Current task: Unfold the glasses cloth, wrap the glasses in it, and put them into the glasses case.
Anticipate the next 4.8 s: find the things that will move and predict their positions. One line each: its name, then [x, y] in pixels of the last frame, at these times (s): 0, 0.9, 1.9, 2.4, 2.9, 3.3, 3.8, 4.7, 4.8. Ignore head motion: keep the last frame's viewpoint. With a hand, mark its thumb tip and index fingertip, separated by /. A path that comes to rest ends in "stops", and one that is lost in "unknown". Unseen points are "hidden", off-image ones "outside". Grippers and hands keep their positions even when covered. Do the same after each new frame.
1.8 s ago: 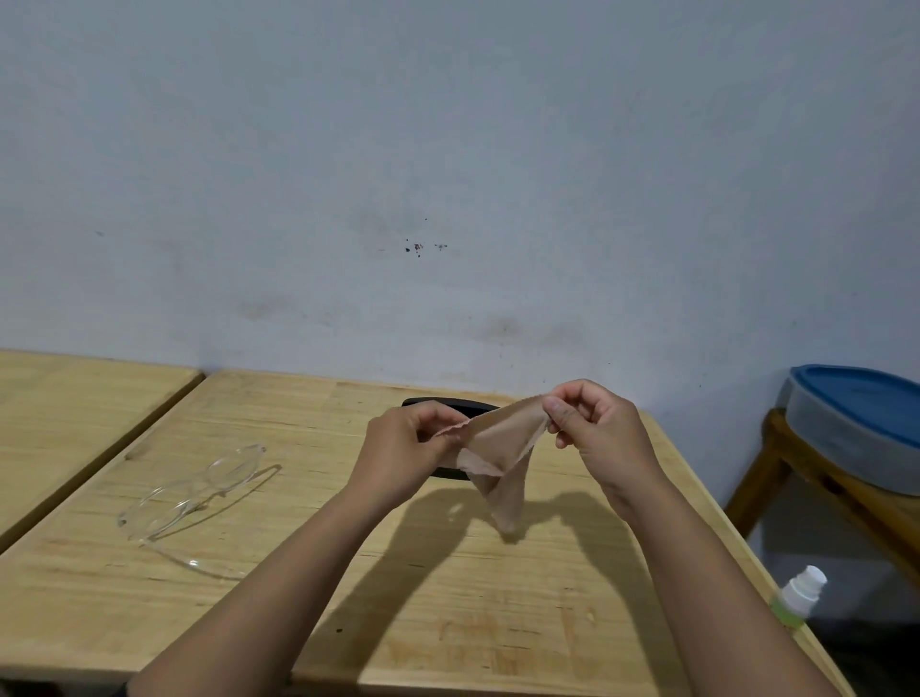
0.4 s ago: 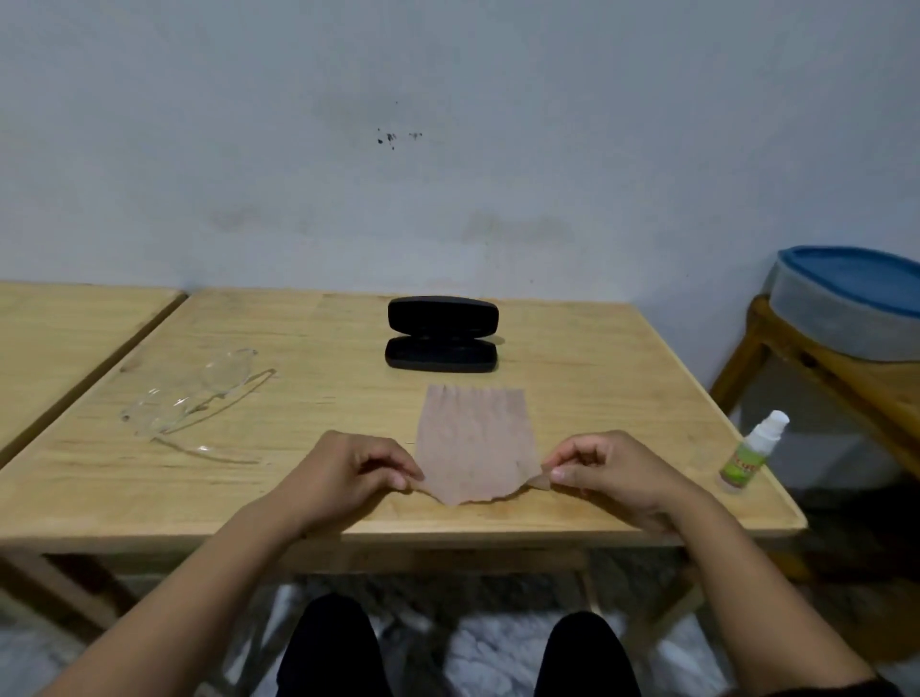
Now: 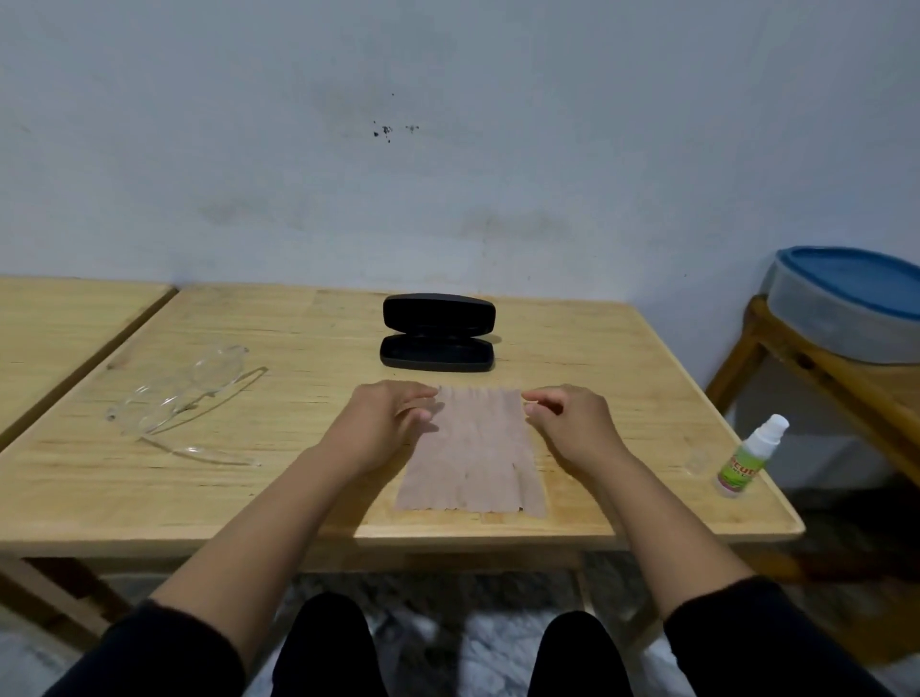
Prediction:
clear-framed glasses: [181, 394] [181, 394] [191, 353] [432, 383] [478, 422] stops
left hand: [435, 406]/[435, 386] [226, 391]/[230, 372] [134, 381]/[142, 357] [372, 360]/[381, 351] [419, 385]/[430, 376] [418, 394]/[431, 385] [416, 402]/[429, 386] [413, 492]/[420, 483] [415, 482]/[420, 473]
right hand: [531, 399]/[526, 387] [344, 355]/[333, 344] [258, 337]/[248, 332] [501, 333]/[495, 324] [549, 388]/[544, 377] [545, 398]/[541, 389] [544, 401]/[542, 387] [522, 491]/[516, 488] [522, 480]/[516, 477]

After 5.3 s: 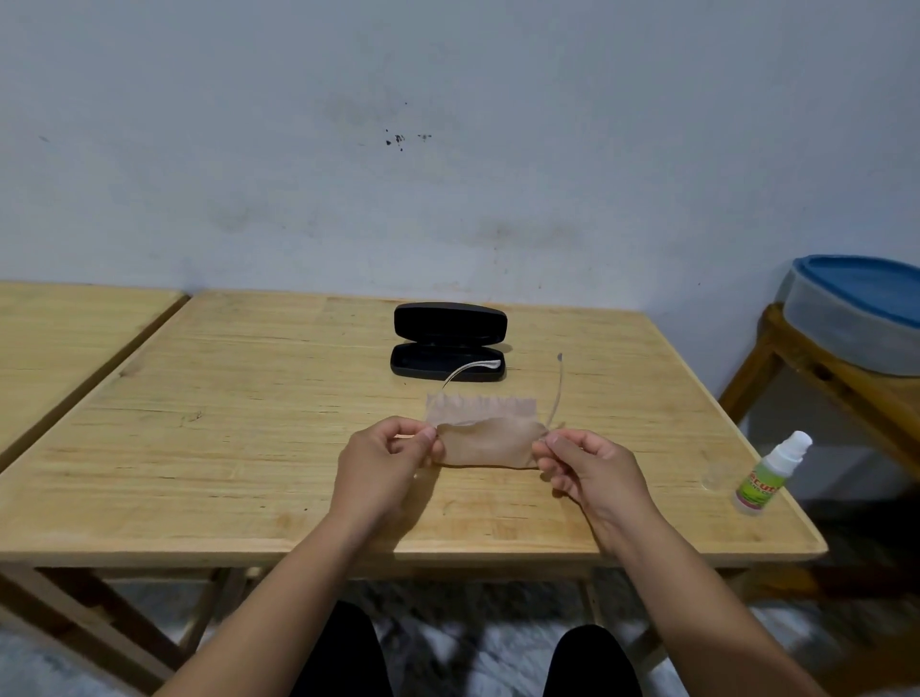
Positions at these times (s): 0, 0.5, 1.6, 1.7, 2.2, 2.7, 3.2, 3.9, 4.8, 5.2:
beige glasses cloth: [486, 437] [483, 430] [485, 429] [487, 427] [488, 443] [489, 445] [488, 443] [482, 449] [485, 453] [489, 457]
left hand: [433, 426]/[439, 430] [435, 423]/[436, 418] [435, 382]/[444, 389] [433, 385]/[444, 393] [416, 395]/[427, 391] [438, 442]/[449, 414] [433, 428]/[439, 422] [419, 458]/[426, 450] [437, 410]/[447, 399] [449, 422]/[455, 409]
right hand: [544, 439]/[537, 437] [544, 440]/[548, 430] [537, 396]/[532, 396] [543, 397]/[534, 399] [572, 405]/[551, 401] [536, 461]/[534, 444] [549, 441]/[540, 443] [549, 452]/[541, 450] [530, 433]/[529, 430] [535, 421]/[534, 414]

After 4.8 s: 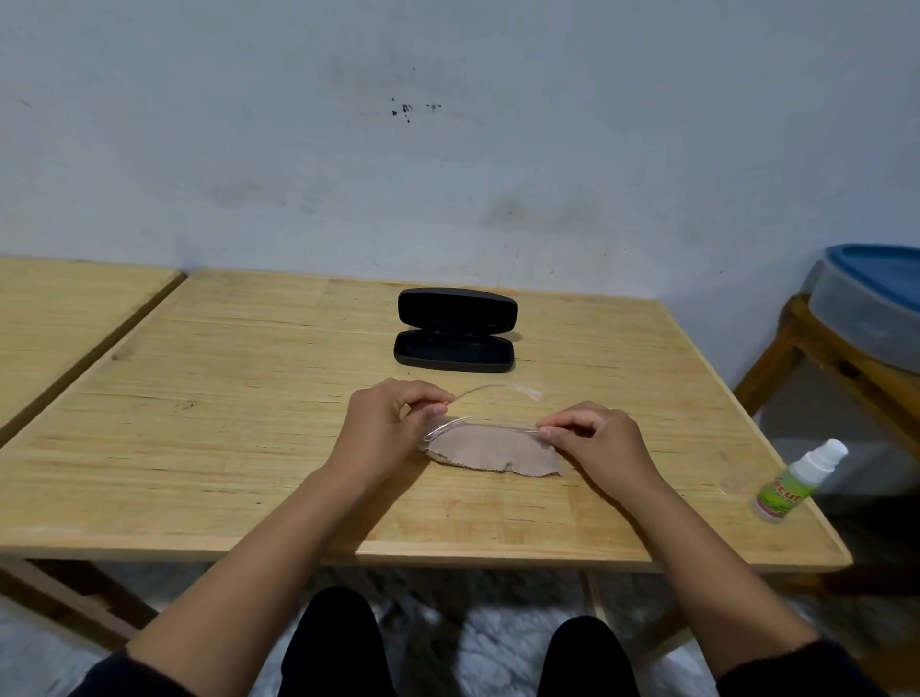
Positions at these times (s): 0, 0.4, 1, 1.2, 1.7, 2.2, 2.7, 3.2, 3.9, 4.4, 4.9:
beige glasses cloth: [492, 450] [496, 455] [483, 433] [470, 383] [455, 336] [455, 349] stops
clear-framed glasses: [487, 427] [497, 429] [483, 408] [471, 358] [458, 318] [456, 330] stops
left hand: [442, 404]/[453, 393] [455, 417]/[461, 403] [445, 400]/[451, 395] [432, 353]/[437, 346] [421, 314]/[425, 308] [421, 323]/[424, 321] [413, 328]/[420, 319] [413, 344]/[413, 323] [418, 367]/[394, 307] [417, 366]/[394, 311] [413, 362]/[399, 309]
right hand: [539, 430]/[538, 427] [546, 418]/[544, 410] [525, 407]/[520, 404] [508, 358]/[503, 358] [493, 317]/[491, 318] [491, 330]/[488, 329] [488, 332]/[488, 328] [499, 347]/[502, 328] [513, 304]/[510, 296] [516, 323]/[509, 317] [514, 340]/[511, 325]

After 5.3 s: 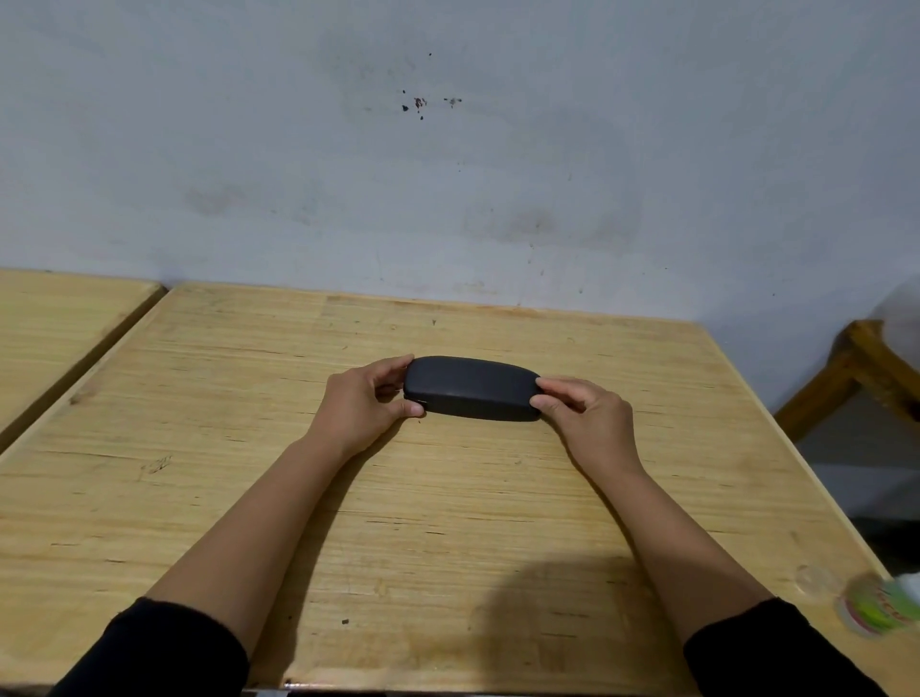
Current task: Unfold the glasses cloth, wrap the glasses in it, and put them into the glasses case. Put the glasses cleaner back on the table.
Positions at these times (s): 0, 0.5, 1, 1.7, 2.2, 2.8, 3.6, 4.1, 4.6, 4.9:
black glasses case: [473, 388] [472, 335] [458, 306] stops
small spray bottle with green label: [883, 604] [883, 604] [883, 604] [883, 604] [883, 604] [883, 604] [903, 592] [890, 576] outside outside
small clear bottle cap: [814, 579] hidden hidden hidden hidden hidden hidden outside outside outside
left hand: [422, 410]/[411, 350] [429, 351]/[410, 304] [419, 317]/[402, 281] [414, 324]/[397, 302] [466, 302]/[437, 282] [796, 409]/[739, 364] [856, 602]/[852, 562] outside outside [838, 579]/[827, 544]
right hand: [535, 398]/[538, 377] [522, 351]/[537, 321] [499, 318]/[512, 296] [500, 338]/[520, 304] [563, 341]/[590, 302] outside [888, 612]/outside [878, 592]/outside [900, 609]/outside [910, 613]/outside

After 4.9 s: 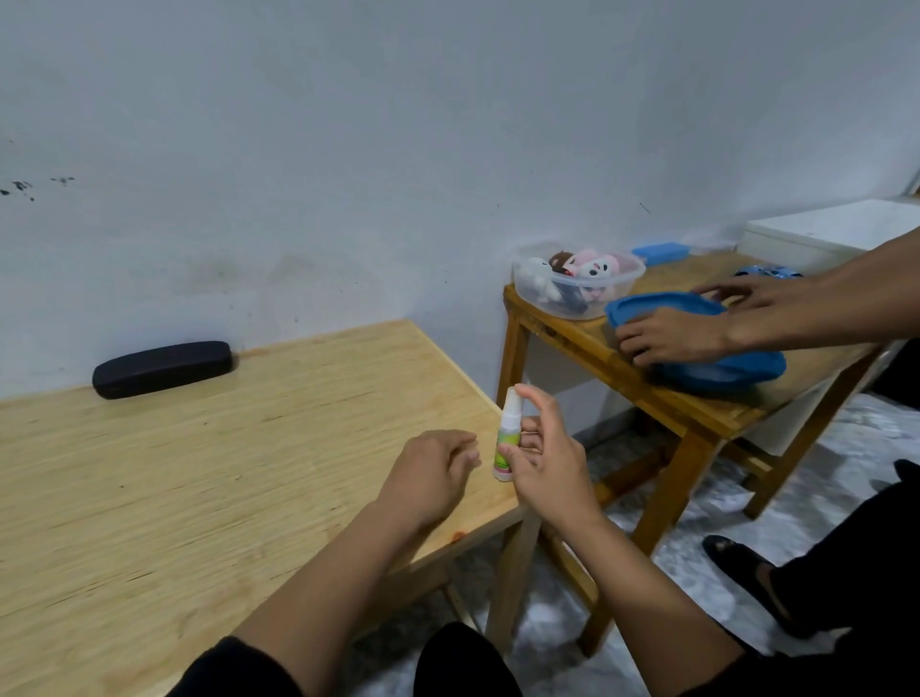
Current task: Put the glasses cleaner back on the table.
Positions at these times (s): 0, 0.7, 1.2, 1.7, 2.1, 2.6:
small spray bottle with green label: [507, 434] [505, 436] [392, 357] [260, 328] [244, 326] [244, 324]
small clear bottle cap: [513, 401] [509, 406] [394, 328] [259, 304] [242, 305] [239, 302]
left hand: [476, 446]/[474, 429] [475, 455]/[472, 432] [305, 410]/[303, 410] [203, 417]/[179, 400] stops
right hand: [503, 443]/[509, 386] [498, 447]/[501, 391] [392, 372]/[393, 314] [268, 339]/[257, 292] [250, 333]/[241, 294] [246, 339]/[245, 279]

